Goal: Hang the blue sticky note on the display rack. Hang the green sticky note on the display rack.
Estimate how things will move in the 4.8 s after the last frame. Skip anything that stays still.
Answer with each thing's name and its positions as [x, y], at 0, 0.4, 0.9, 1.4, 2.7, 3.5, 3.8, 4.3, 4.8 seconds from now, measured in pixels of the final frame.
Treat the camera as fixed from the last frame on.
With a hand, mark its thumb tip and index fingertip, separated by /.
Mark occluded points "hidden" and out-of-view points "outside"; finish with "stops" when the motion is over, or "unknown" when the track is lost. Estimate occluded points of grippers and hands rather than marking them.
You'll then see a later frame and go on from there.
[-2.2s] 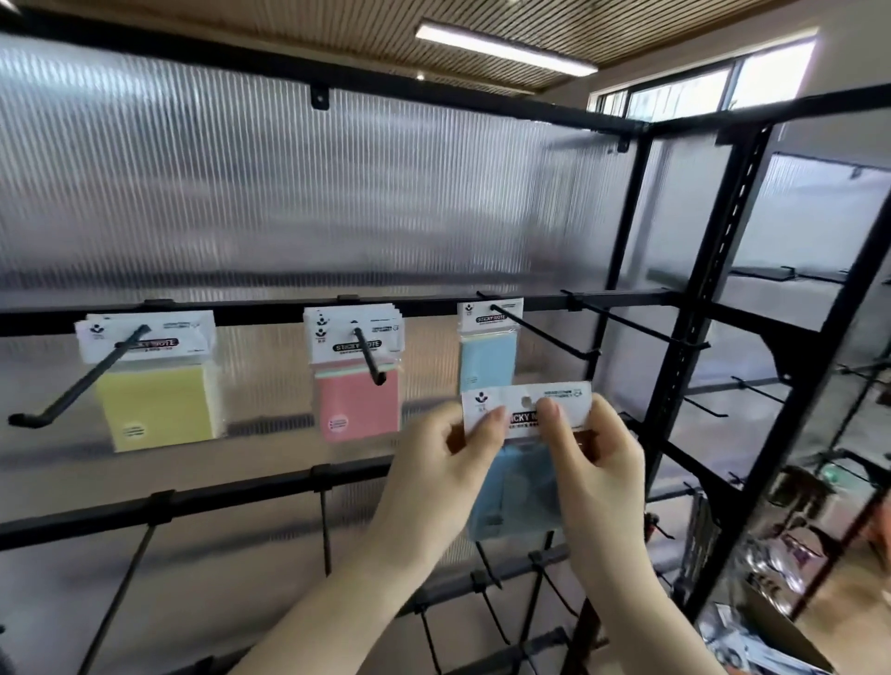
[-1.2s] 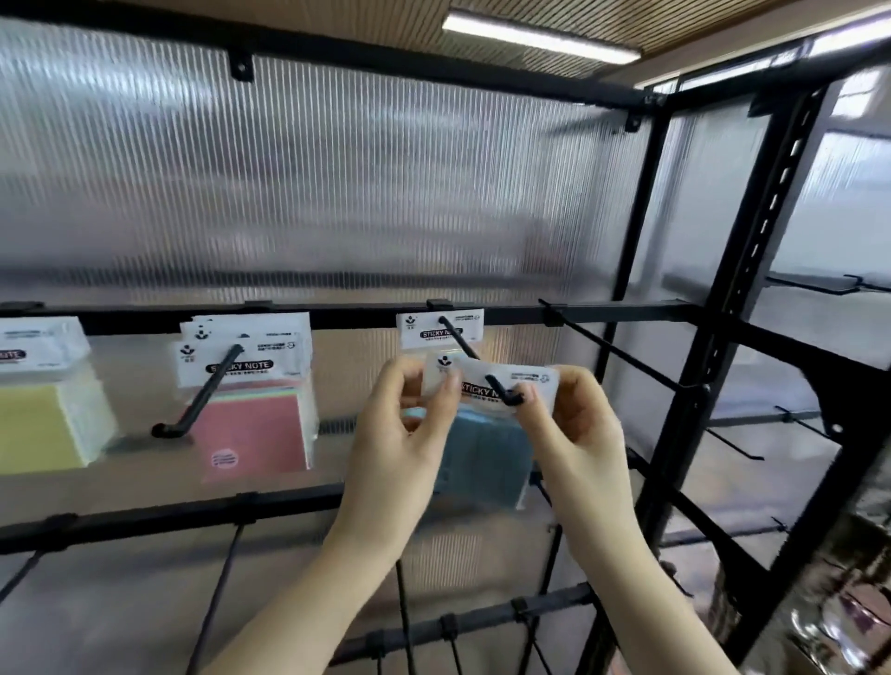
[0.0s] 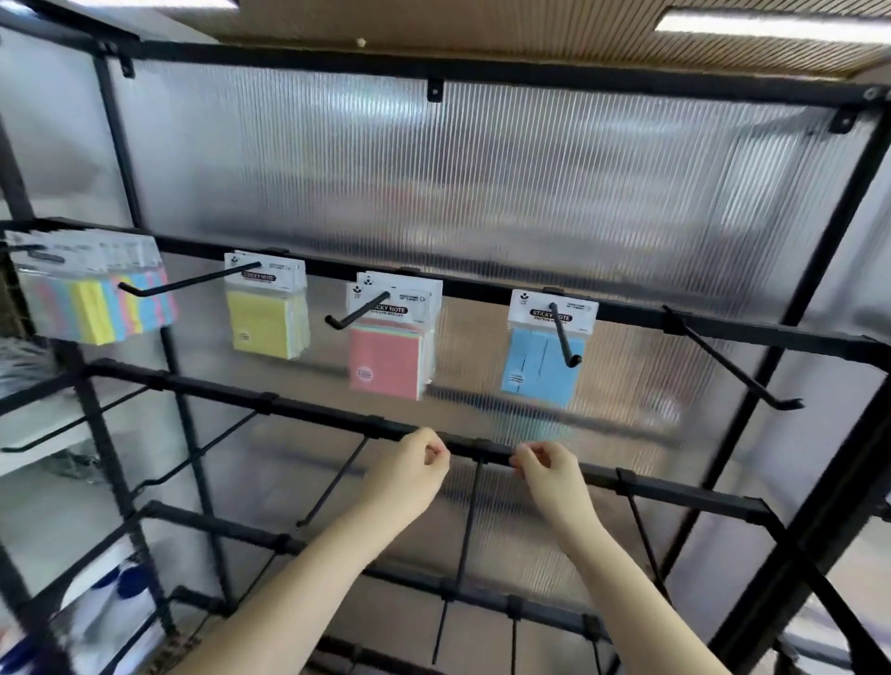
left hand: [444, 445]/[446, 453] [271, 459]/[283, 463] outside outside outside outside outside outside outside
right hand: [520, 443]/[514, 451] [329, 443]/[318, 453] outside outside outside outside outside outside outside

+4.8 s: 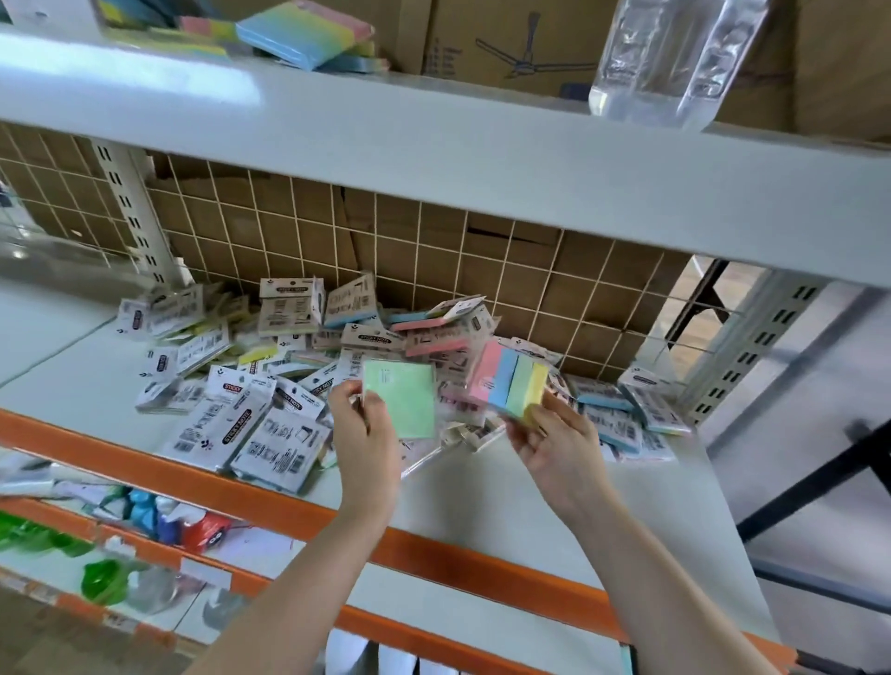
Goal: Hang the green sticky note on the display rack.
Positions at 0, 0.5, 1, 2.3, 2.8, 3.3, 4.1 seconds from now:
green sticky note pack: [398, 395] [490, 407] [620, 474] outside outside outside outside
multicolor striped sticky note pack: [508, 377] [594, 427] [709, 503] outside hidden outside outside
left hand: [367, 389]/[373, 384] [478, 434]/[481, 401] [634, 553]/[634, 500] outside unknown
right hand: [512, 400]/[525, 391] [598, 414]/[574, 411] [710, 479]/[696, 472] outside unknown

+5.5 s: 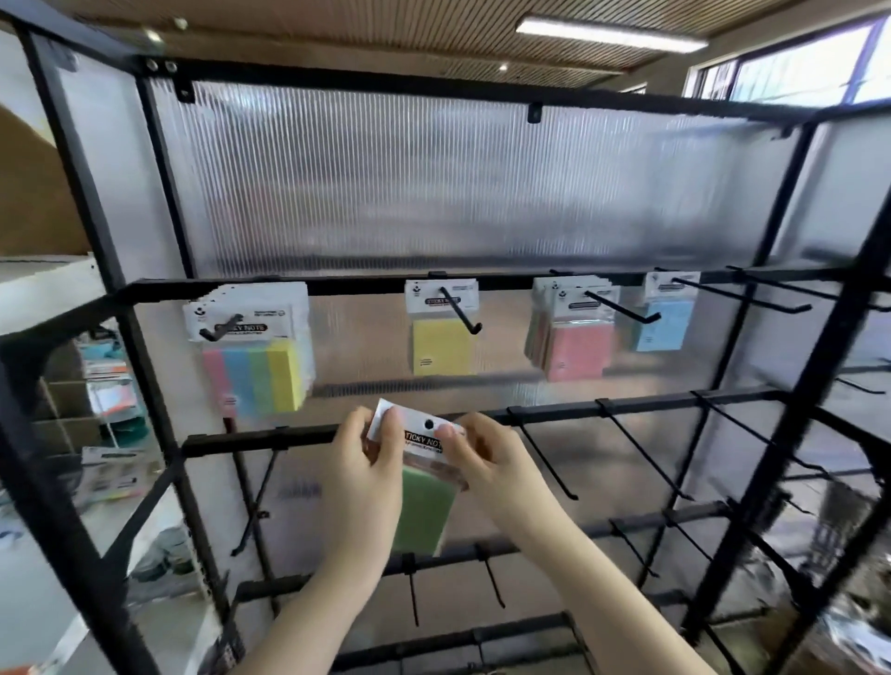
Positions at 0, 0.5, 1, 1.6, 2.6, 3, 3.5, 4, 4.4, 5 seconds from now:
green sticky note pack: [420, 480] [603, 469] [646, 392] [821, 367] outside [832, 321] [757, 312] [762, 317] [762, 317] hidden
left hand: [394, 408]/[382, 456] [576, 406]/[561, 448] [644, 362]/[631, 377] [782, 348]/[770, 367] [864, 301]/[818, 325] [803, 303]/[754, 319] [716, 335]/[709, 349] [695, 388]/[695, 398] [584, 409]/[595, 418] [226, 609]/[241, 607]
right hand: [436, 423]/[453, 458] [602, 414]/[604, 439] [652, 357]/[646, 377] [792, 349]/[793, 361] [872, 297]/[865, 315] [804, 305]/[807, 306] [745, 324]/[740, 333] [698, 377]/[694, 383] [600, 403]/[603, 409] [300, 540]/[303, 541]

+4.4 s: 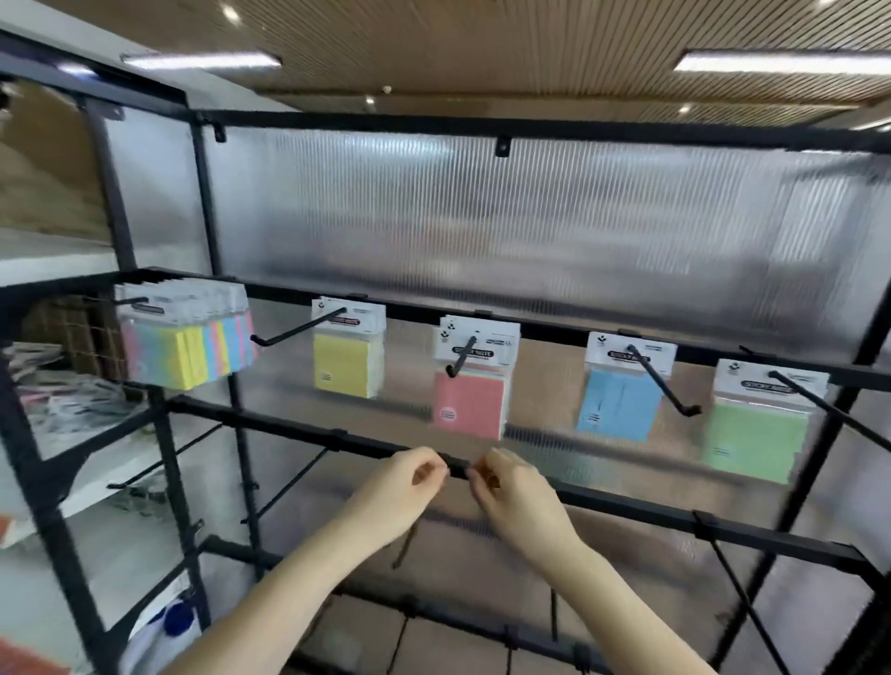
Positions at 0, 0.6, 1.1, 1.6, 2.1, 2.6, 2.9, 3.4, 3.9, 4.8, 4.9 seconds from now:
left hand: [442, 468]/[450, 483] [21, 516]/[34, 520] outside outside outside outside outside outside outside outside outside
right hand: [468, 468]/[478, 477] [73, 482]/[93, 487] outside outside outside outside outside outside outside outside outside

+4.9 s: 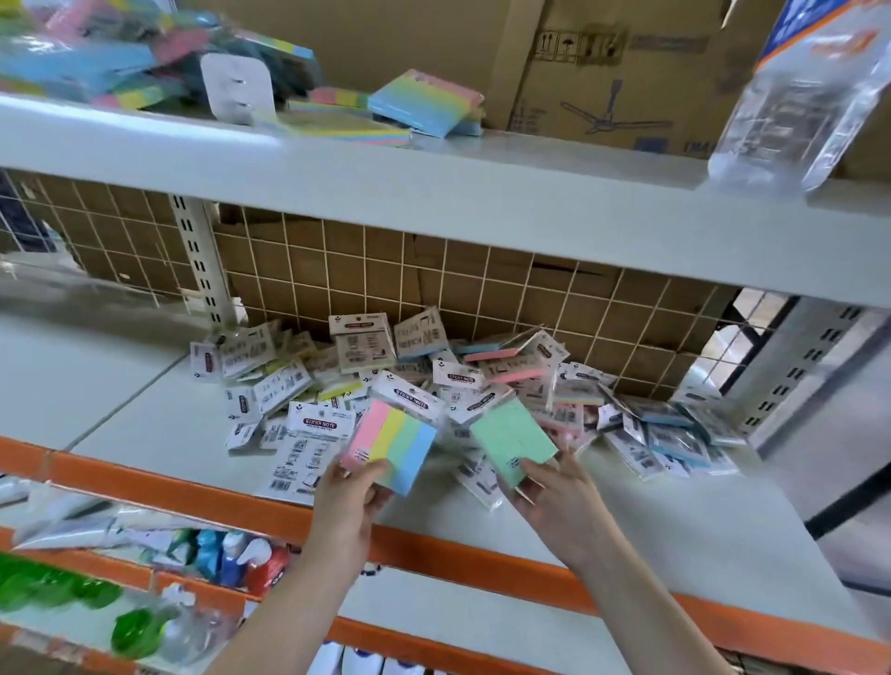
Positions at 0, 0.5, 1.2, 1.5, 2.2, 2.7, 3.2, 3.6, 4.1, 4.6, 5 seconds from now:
multicolor striped sticky note pack: [393, 438] [459, 452] [646, 502] [800, 568] outside outside outside outside outside stops
green sticky note pack: [508, 436] [567, 457] [811, 578] outside outside outside outside outside outside outside outside
left hand: [399, 462]/[378, 451] [473, 466]/[468, 438] [670, 458]/[648, 472] [865, 534]/[831, 560] outside outside outside outside outside outside outside
right hand: [513, 455]/[522, 436] [574, 479]/[558, 460] [809, 558]/[781, 501] outside outside outside outside outside outside outside outside

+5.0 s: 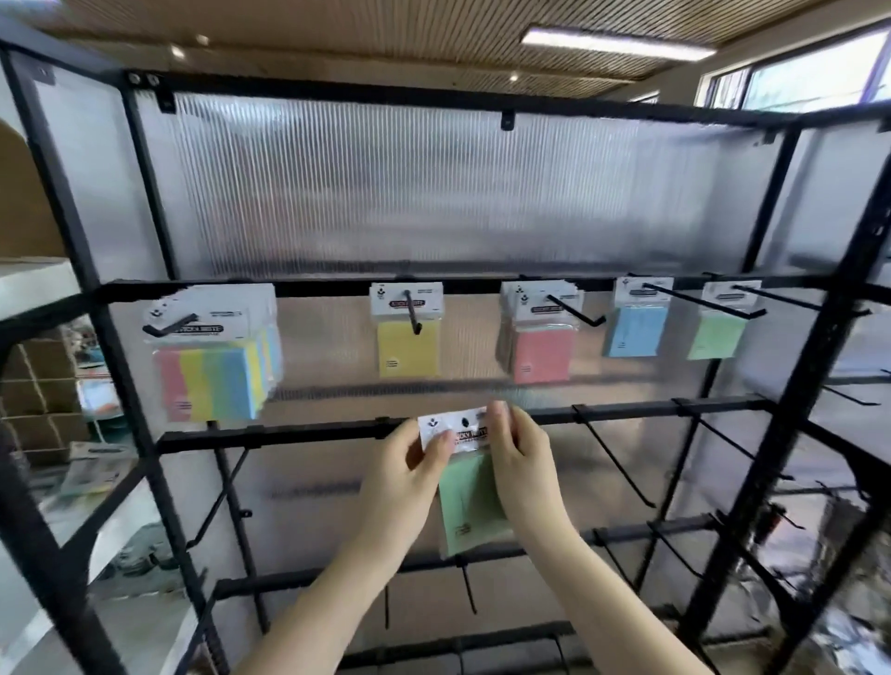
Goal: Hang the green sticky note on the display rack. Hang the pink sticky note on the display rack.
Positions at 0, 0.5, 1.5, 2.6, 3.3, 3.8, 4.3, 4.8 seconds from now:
green sticky note pack: [469, 483] [686, 476] [863, 339] [748, 319] [749, 323] [749, 323] hidden hidden
left hand: [453, 427]/[458, 445] [667, 418]/[656, 443] [867, 307]/[834, 332] [711, 319]/[680, 330] [685, 388]/[685, 398] [546, 447]/[540, 444] [203, 642]/[217, 635] outside
right hand: [493, 402]/[489, 442] [693, 418]/[700, 457] [889, 310]/[881, 338] [740, 327]/[747, 323] [702, 392]/[700, 397] [585, 432]/[584, 439] [278, 554]/[279, 561] outside

